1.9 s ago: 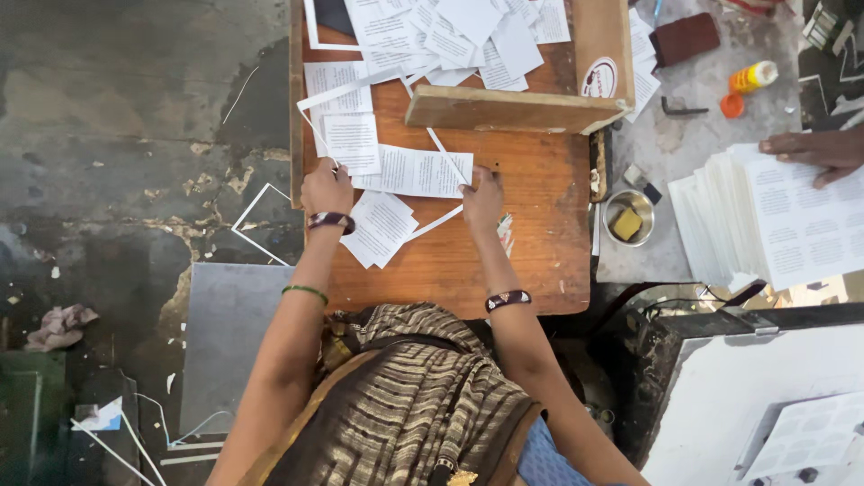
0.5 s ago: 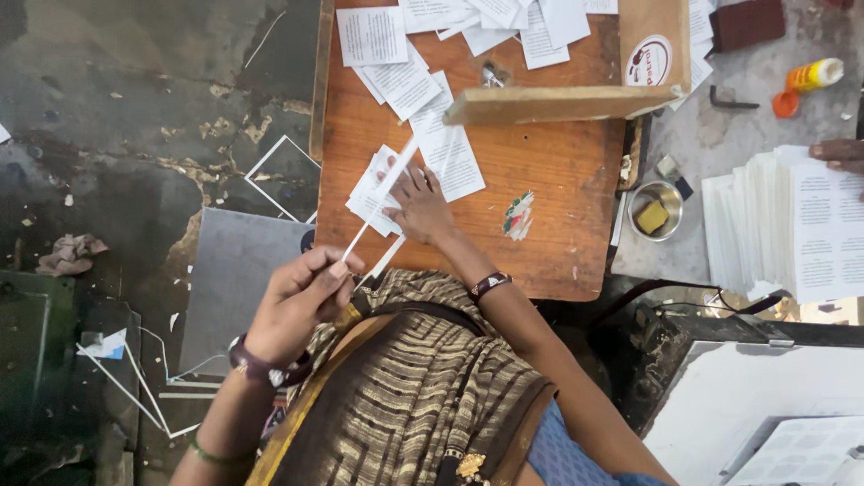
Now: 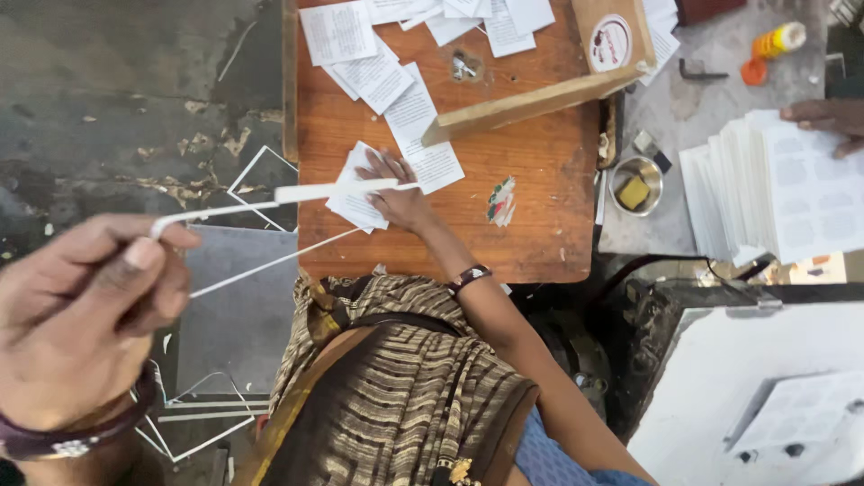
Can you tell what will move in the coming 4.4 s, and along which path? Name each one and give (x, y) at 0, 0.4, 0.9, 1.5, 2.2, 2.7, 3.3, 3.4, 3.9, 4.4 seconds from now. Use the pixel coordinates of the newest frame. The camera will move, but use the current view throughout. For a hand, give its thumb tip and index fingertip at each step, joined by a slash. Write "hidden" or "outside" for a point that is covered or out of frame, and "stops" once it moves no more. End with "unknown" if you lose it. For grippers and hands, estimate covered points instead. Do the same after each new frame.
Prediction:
white paper trim frame: (277, 203) (199, 126) outside (188, 93) stops
small stack of printed cards: (362, 189) (362, 189) (362, 189) (362, 189) (362, 189) (362, 189) (373, 209) stops
small printed card: (435, 165) (435, 165) (435, 165) (439, 114) (470, 181) (433, 232) (403, 190) (403, 190) (403, 190) hidden
small printed card: (414, 124) (414, 124) (414, 124) (404, 95) (420, 125) (454, 81) (366, 211) (365, 210) (356, 210) hidden
small bunch of printed cards: (339, 35) (339, 35) (339, 35) (339, 35) (339, 35) (339, 35) (351, 57) (349, 55) (345, 75) (383, 191)
left hand: (130, 253)/(167, 238) (36, 144)/(54, 113) (108, 12)/outside (399, 131)/(404, 98) (404, 116)/(405, 103) (428, 80)/(428, 62) (363, 201)/(355, 165) (365, 209)/(355, 168) (343, 97)/(349, 57) (341, 209)/(325, 172)
right hand: (366, 197)/(355, 169) (411, 194)/(401, 191) (487, 129)/(502, 101) (446, 138)/(475, 104) (479, 188)/(486, 182) (451, 233)/(451, 226) (379, 109)/(424, 89) (359, 100)/(411, 75) (361, 111)/(384, 99) (417, 205)/(448, 193)

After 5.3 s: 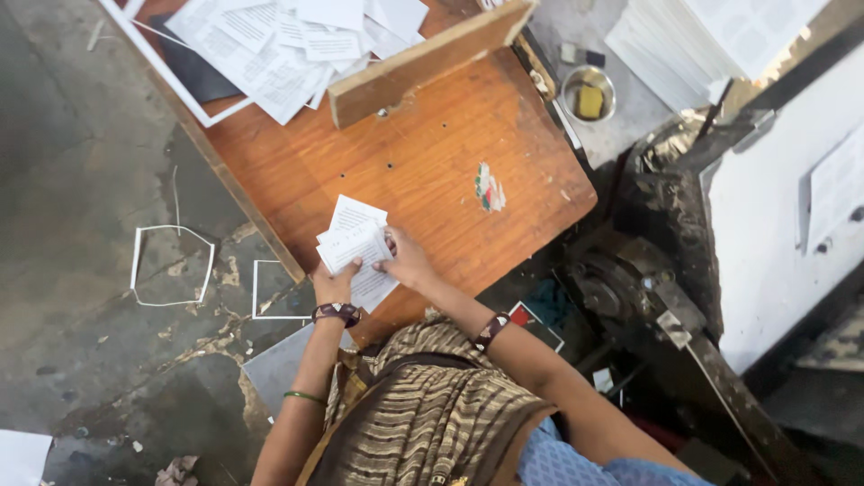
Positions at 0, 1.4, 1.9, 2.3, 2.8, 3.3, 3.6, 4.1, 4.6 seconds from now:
printed paper sheet: (837, 189) hidden hidden hidden hidden (553, 118) (464, 137) (445, 138) (411, 136)
left hand: (357, 258)/(343, 243) (397, 178)/(392, 170) (431, 194)/(426, 185) (588, 218)/(588, 210) (637, 176)/(636, 165) (516, 140)/(511, 124) (441, 138)/(436, 127) (418, 138)/(398, 123) (549, 176)/(546, 165)
right hand: (367, 261)/(378, 225) (554, 122)/(568, 93) (606, 110)/(603, 105) unknown

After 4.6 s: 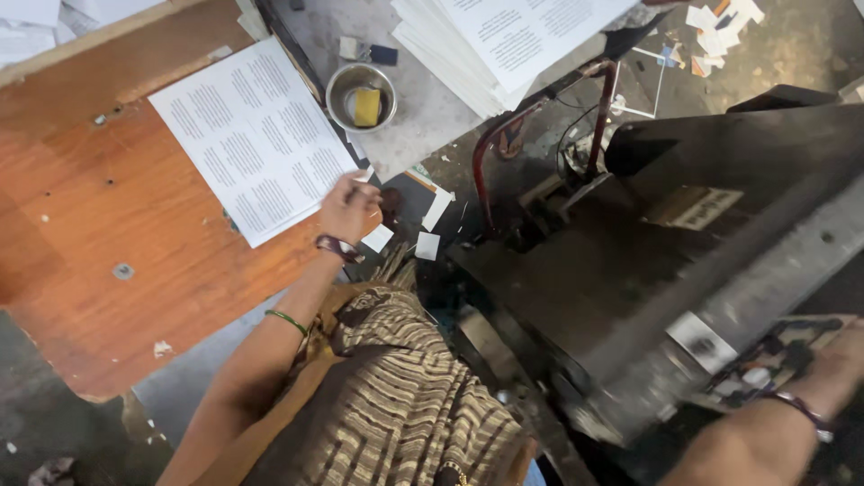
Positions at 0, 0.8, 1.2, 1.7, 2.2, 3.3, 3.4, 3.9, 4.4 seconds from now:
printed paper sheet: hidden (345, 136) (265, 135) (260, 136) (251, 134) hidden hidden hidden hidden
printed paper sheet: (527, 27) (527, 27) (527, 27) hidden hidden (248, 141) (259, 138) (259, 136) (244, 138)
left hand: (366, 189)/(366, 176) (308, 169)/(301, 152) (225, 145)/(212, 129) (326, 136)/(297, 86) (320, 147)/(304, 104) (219, 146)/(209, 130) (224, 148)/(212, 133) (219, 159)/(186, 143) (341, 176)/(347, 159)
right hand: (836, 334)/(840, 337) (340, 222)/(344, 186) (353, 248)/(358, 216) (610, 267)/(633, 258) (789, 349)/(815, 348) (319, 236)/(321, 200) (336, 241)/(339, 209) (487, 245)/(475, 244) (857, 336)/(842, 337)

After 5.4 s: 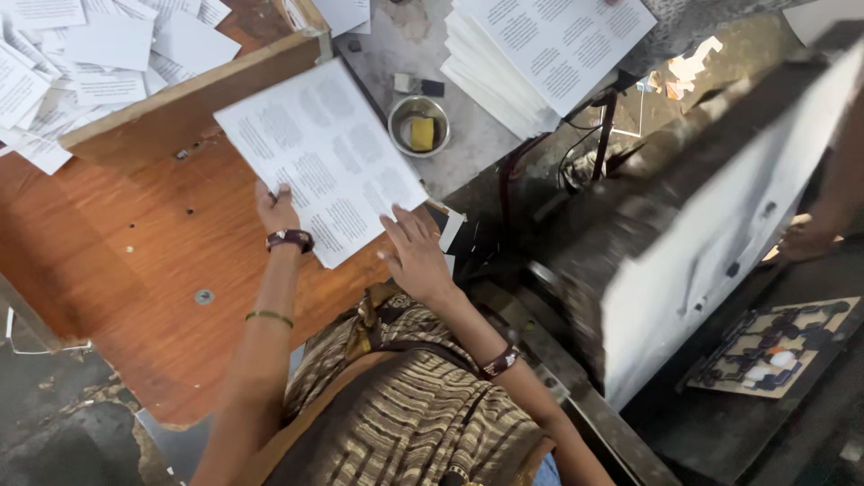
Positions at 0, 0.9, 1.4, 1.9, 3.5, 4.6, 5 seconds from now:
printed paper sheet: (560, 38) hidden hidden (490, 173) (317, 169) hidden hidden
left hand: (288, 173)/(271, 154) (414, 211)/(415, 201) (449, 233)/(455, 223) (443, 175)/(437, 152) (379, 202)/(379, 182) (288, 181)/(265, 166) (279, 182)/(251, 162)
right hand: (383, 251)/(385, 214) (729, 258)/(723, 257) (730, 281)/(749, 273) (443, 251)/(465, 216) (822, 312)/(826, 313) (411, 157)/(407, 117) (445, 136)/(442, 120)

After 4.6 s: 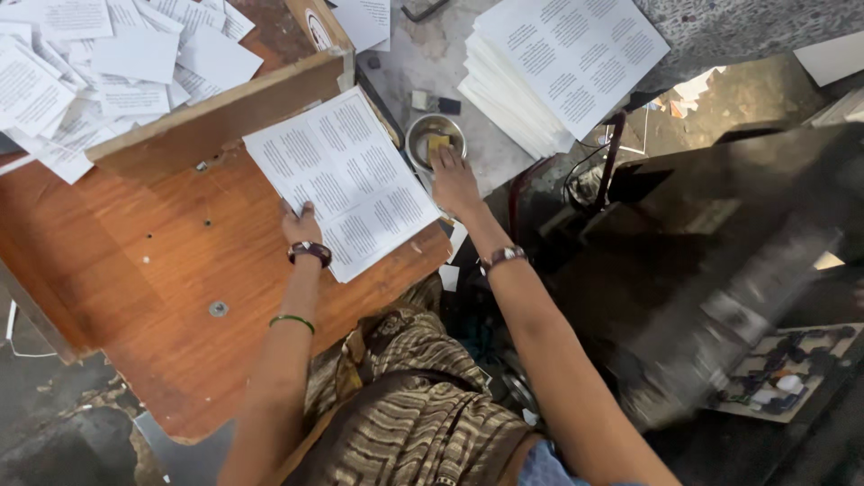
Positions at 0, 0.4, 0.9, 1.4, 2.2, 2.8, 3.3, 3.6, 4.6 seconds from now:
printed paper sheet: (572, 51) (572, 51) hidden hidden (339, 184) (333, 184) (332, 184) (332, 184) hidden
printed paper sheet: hidden hidden hidden (578, 71) (578, 71) (578, 71) hidden hidden (339, 184)
left hand: (308, 192)/(285, 178) (298, 194)/(272, 174) (460, 211)/(462, 198) (507, 230)/(509, 213) (297, 194)/(285, 177) (290, 196)/(273, 175) (287, 201)/(269, 186) (451, 224)/(448, 206) (297, 196)/(279, 175)
right hand: (430, 173)/(427, 134) (464, 154)/(461, 137) outside (654, 268)/(670, 258) (415, 284)/(419, 248) (638, 286)/(634, 282) outside (650, 260)/(669, 251) (471, 292)/(479, 267)

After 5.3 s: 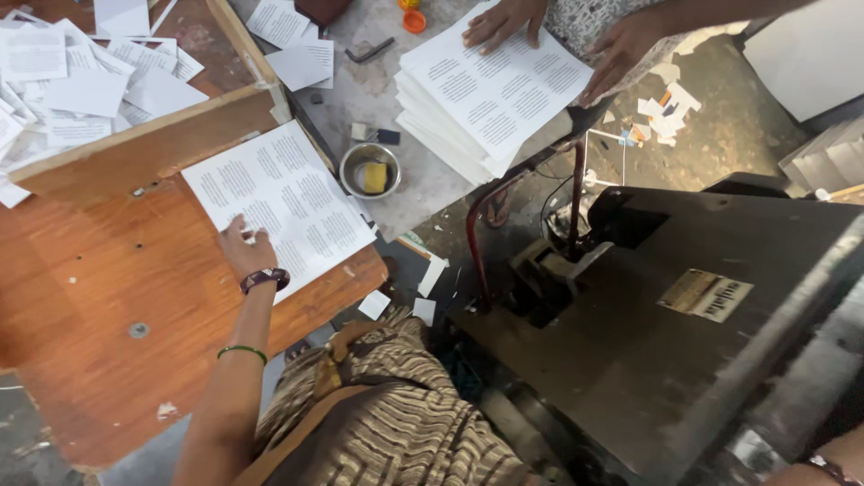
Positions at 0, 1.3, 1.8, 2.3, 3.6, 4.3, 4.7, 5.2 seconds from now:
printed paper sheet: (494, 78) (284, 208) (282, 209) (276, 205) hidden hidden hidden hidden
printed paper sheet: hidden (488, 75) (488, 75) hidden (268, 210) stops
printed paper sheet: hidden hidden hidden (488, 81) (488, 81) hidden hidden (448, 208)
left hand: (260, 226)/(241, 211) (238, 223)/(213, 198) (235, 235)/(216, 213) (284, 236)/(271, 218) (241, 218)/(233, 206) (223, 224)/(194, 208) (354, 237)/(355, 219) (418, 236)/(396, 207)

